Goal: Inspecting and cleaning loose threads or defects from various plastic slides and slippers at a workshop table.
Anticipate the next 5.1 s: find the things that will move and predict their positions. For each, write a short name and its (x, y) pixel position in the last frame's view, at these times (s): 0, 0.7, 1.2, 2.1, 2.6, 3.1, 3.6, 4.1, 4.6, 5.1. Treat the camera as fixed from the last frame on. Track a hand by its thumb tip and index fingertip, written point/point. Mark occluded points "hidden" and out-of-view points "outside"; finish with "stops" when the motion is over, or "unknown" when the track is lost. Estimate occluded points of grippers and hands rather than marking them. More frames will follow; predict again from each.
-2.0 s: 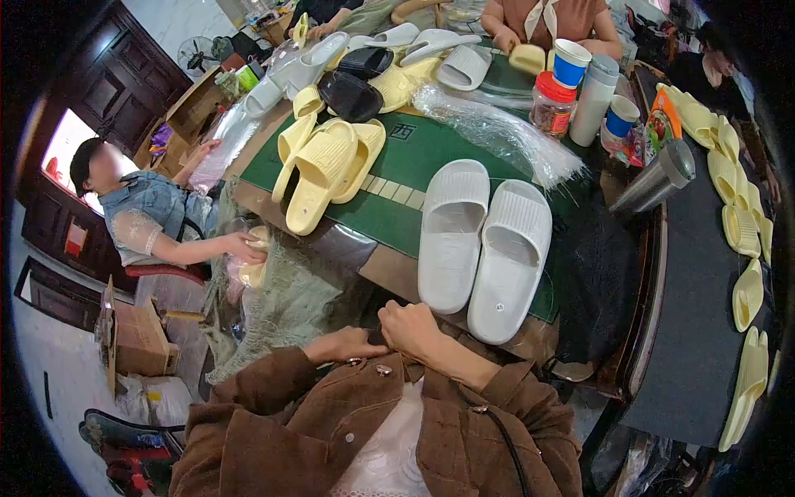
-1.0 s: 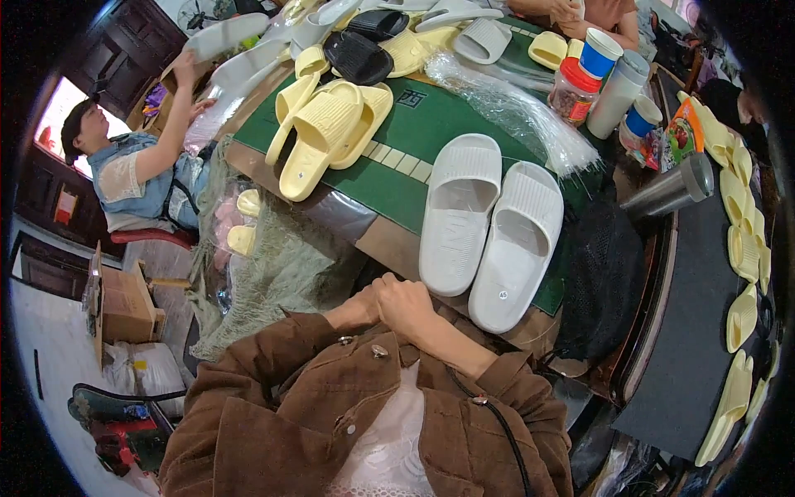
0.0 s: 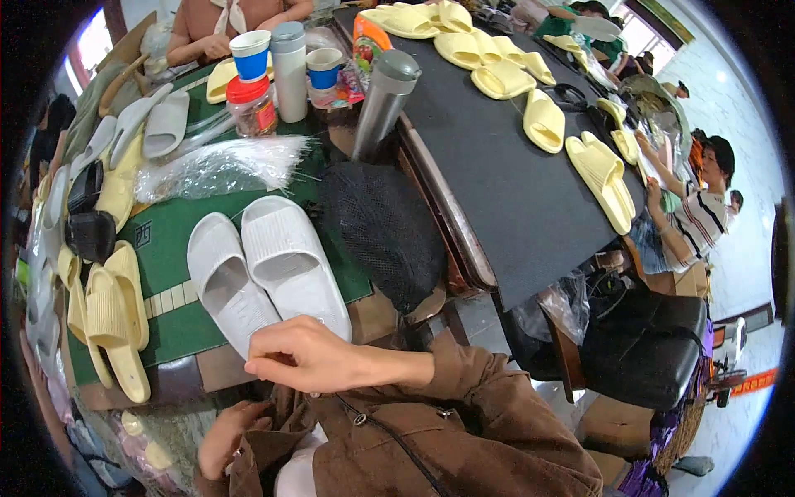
light grey slide: (226, 280) (226, 280) (226, 280) (226, 280) (226, 280) (226, 280) (222, 278) (131, 319) (111, 337) (108, 338)
light grey slide: (293, 263) (293, 263) (293, 263) (293, 263) (293, 263) (293, 263) (288, 266) (174, 312) (145, 346) (142, 359)
pale yellow slide: (543, 121) (543, 121) (543, 121) (494, 172) (498, 184) (505, 203) (499, 196) (501, 199) (498, 192) (229, 281)
pale yellow slide: (502, 81) (502, 81) (502, 81) (451, 135) (465, 131) (525, 169) (522, 166) (524, 165) (520, 158) (263, 227)
left hand: (263, 427)/(262, 405) (217, 335)/(218, 319) (250, 326)/(251, 319) (253, 325)/(253, 316) (254, 325)/(251, 317) (285, 310)/(283, 299) (279, 286)/(276, 277) (160, 319)/(156, 311) (130, 355)/(124, 340) (106, 407)/(102, 398)
right hand: (251, 371)/(268, 367) (464, 158)/(458, 157) (502, 125)/(503, 117) (523, 140)/(512, 117) (503, 158)/(499, 140) (522, 191)/(532, 186) (521, 192)/(524, 174) (521, 190)/(527, 180) (516, 190)/(516, 183) (243, 253)/(268, 251)

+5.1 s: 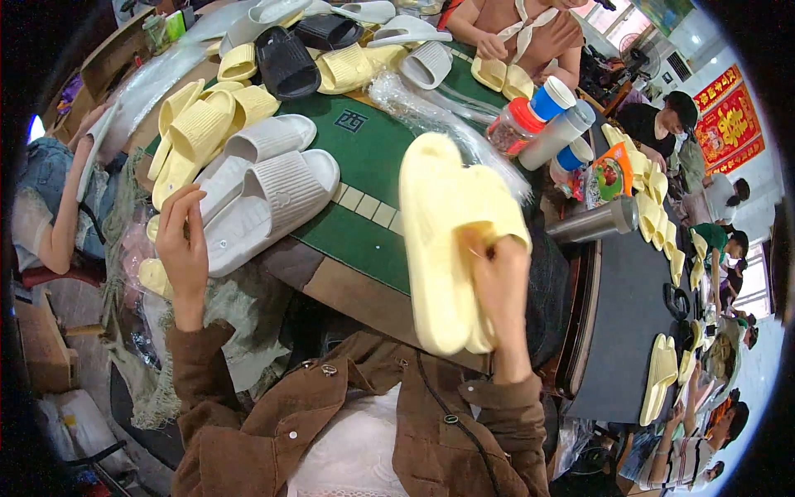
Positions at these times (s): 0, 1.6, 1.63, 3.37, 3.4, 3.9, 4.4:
pale yellow slide: (436, 242) (397, 240) (397, 240) (385, 235) (385, 235) (390, 234) (401, 255)
pale yellow slide: (497, 236) (458, 262) (458, 262) (454, 258) (454, 259) (453, 255) (451, 293)
thin clear plastic tie: hidden (345, 259) (356, 279) (418, 260) (419, 260) (433, 254) (451, 206)
left hand: (193, 203)/(198, 193) (334, 236)/(335, 222) (343, 243)/(345, 231) (427, 271)/(407, 222) (428, 270)/(407, 222) (427, 253)/(409, 231) (430, 285)/(418, 258)
right hand: (469, 237)/(479, 252) (459, 301)/(457, 290) (460, 302)/(458, 291) (442, 267)/(444, 242) (440, 267)/(444, 241) (452, 266)/(448, 250) (456, 212)/(460, 197)

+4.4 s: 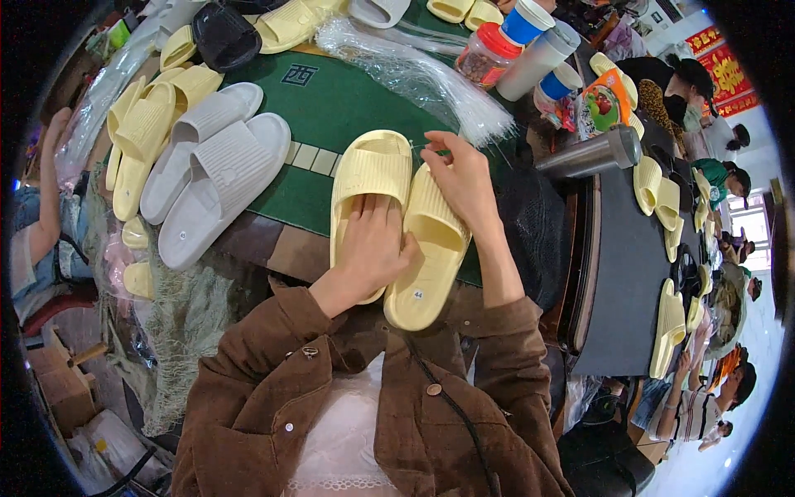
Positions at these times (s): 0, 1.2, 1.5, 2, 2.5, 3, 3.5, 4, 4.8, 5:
pale yellow slide: (370, 209) (366, 224) stops
thin clear plastic tie: (421, 147) (408, 146) (429, 141) (427, 145) (418, 134) (418, 137) (429, 132) (419, 134) (409, 148) (417, 149)
thin clear plastic tie: hidden hidden hidden hidden hidden hidden hidden hidden (624, 285) (618, 305)
left hand: (408, 237)/(392, 209) (408, 155)/(405, 140) (423, 145)/(425, 138) (419, 146)/(416, 146) (415, 145)/(413, 144) (417, 143)/(416, 143) (417, 141)/(417, 138) (416, 145)/(419, 138) (393, 140)/(403, 126) (403, 144)/(411, 134)
right hand: (427, 153)/(431, 136) (409, 140)/(405, 144) (437, 132)/(430, 133) (443, 135)/(436, 128) (424, 141)/(415, 126) (420, 141)/(410, 134) (421, 138)/(410, 136) (427, 136)/(416, 125) (669, 304)/(666, 292) (666, 335)/(672, 338)

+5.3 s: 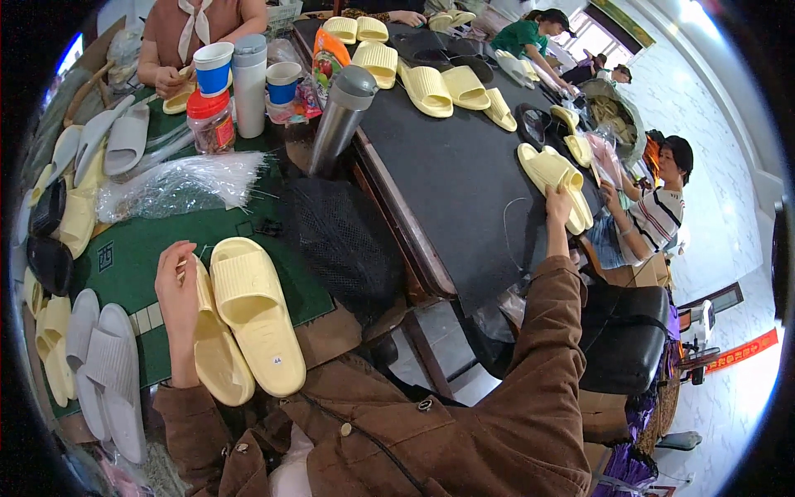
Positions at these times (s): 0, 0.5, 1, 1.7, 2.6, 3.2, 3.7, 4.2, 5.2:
pale yellow slide: (217, 333) (217, 333) (217, 333) (201, 318) (187, 326) (107, 356) hidden (42, 362) (42, 362)
pale yellow slide: (256, 314) (256, 314) (256, 314) (256, 314) (246, 316) (157, 342) (66, 344) (60, 355) (60, 355)
pale yellow slide: (549, 186) (471, 216) (467, 201) (484, 185) (474, 213) (476, 210) (473, 209) (468, 221) (216, 305)
pale yellow slide: (568, 180) (518, 164) (496, 156) (497, 150) (478, 167) (478, 163) (478, 164) (475, 184) (267, 304)
left hand: (187, 257)/(190, 246) (189, 258)/(191, 248) (184, 266)/(185, 251) (243, 364)/(233, 328) (242, 340)/(216, 307) (146, 365)/(132, 338) (50, 364)/(42, 342) (71, 337)/(65, 319) (207, 329)/(178, 295)
right hand: (545, 184)/(554, 184) (492, 232)/(488, 229) (511, 189)/(512, 180) (501, 162)/(505, 143) (500, 197)/(491, 162) (504, 196)/(492, 166) (498, 197)/(492, 164) (491, 213)/(497, 182) (290, 235)/(276, 208)

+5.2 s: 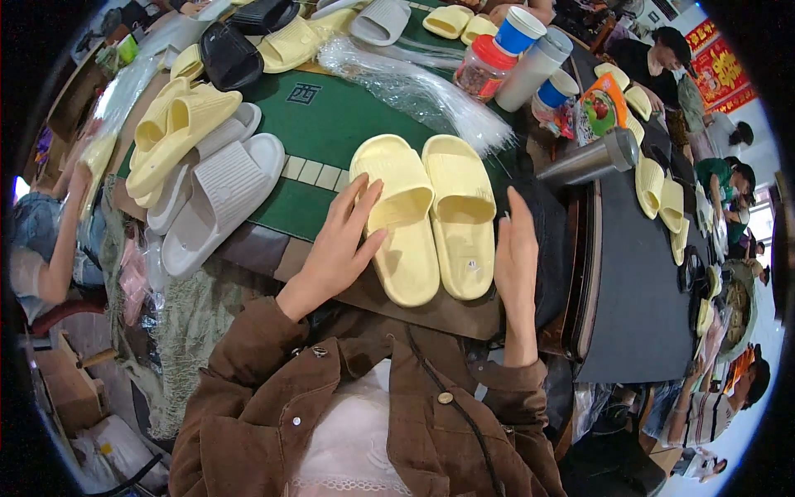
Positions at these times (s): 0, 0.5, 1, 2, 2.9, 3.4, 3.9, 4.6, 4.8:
pale yellow slide: (395, 217) (371, 215) (389, 226) (382, 224) stops
thin clear plastic tie: hidden (589, 265) hidden hidden (305, 195) (305, 195) (364, 192) (368, 191) hidden
left hand: (379, 231)/(376, 184) (376, 221)/(370, 180) (397, 244)/(390, 190) (407, 230)/(426, 203) (407, 226)/(422, 200) (399, 224)/(418, 198) stops
right hand: (509, 219)/(514, 190) (569, 226)/(549, 198) (462, 214)/(435, 205) (426, 269)/(421, 231) (431, 248)/(416, 237) (422, 246)/(408, 238) (426, 248)/(418, 228) (422, 252)/(408, 236) (418, 251)/(406, 239)

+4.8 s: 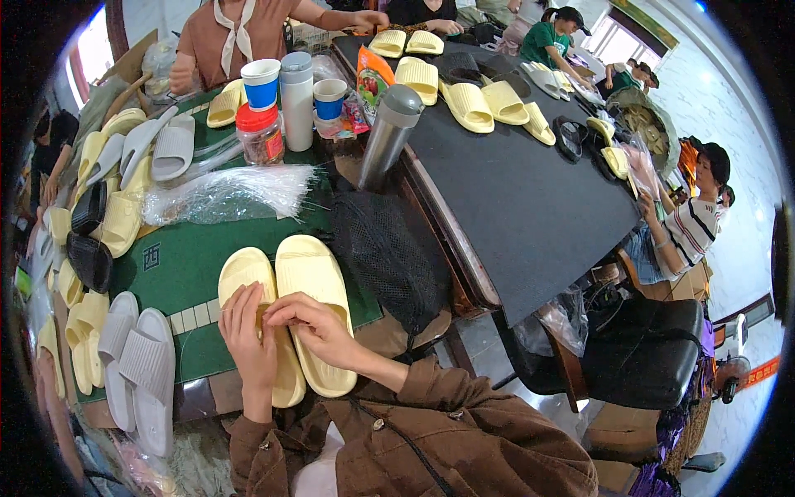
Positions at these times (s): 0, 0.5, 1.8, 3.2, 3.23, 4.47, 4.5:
thin clear plastic tie: hidden hidden (225, 313) (318, 295) (318, 295) (288, 345) (289, 346)
left hand: (265, 317)/(257, 287) (267, 316)/(259, 286) (266, 316)/(262, 287) (297, 371)/(308, 362) (291, 367)/(303, 356) (257, 367)/(254, 364) (259, 363)/(256, 361)
right hand: (292, 326)/(274, 325) (294, 326)/(275, 324) (293, 319)/(283, 321) (314, 328)/(306, 335) (314, 328)/(305, 334) (341, 334)/(334, 334) (344, 333)/(337, 333)

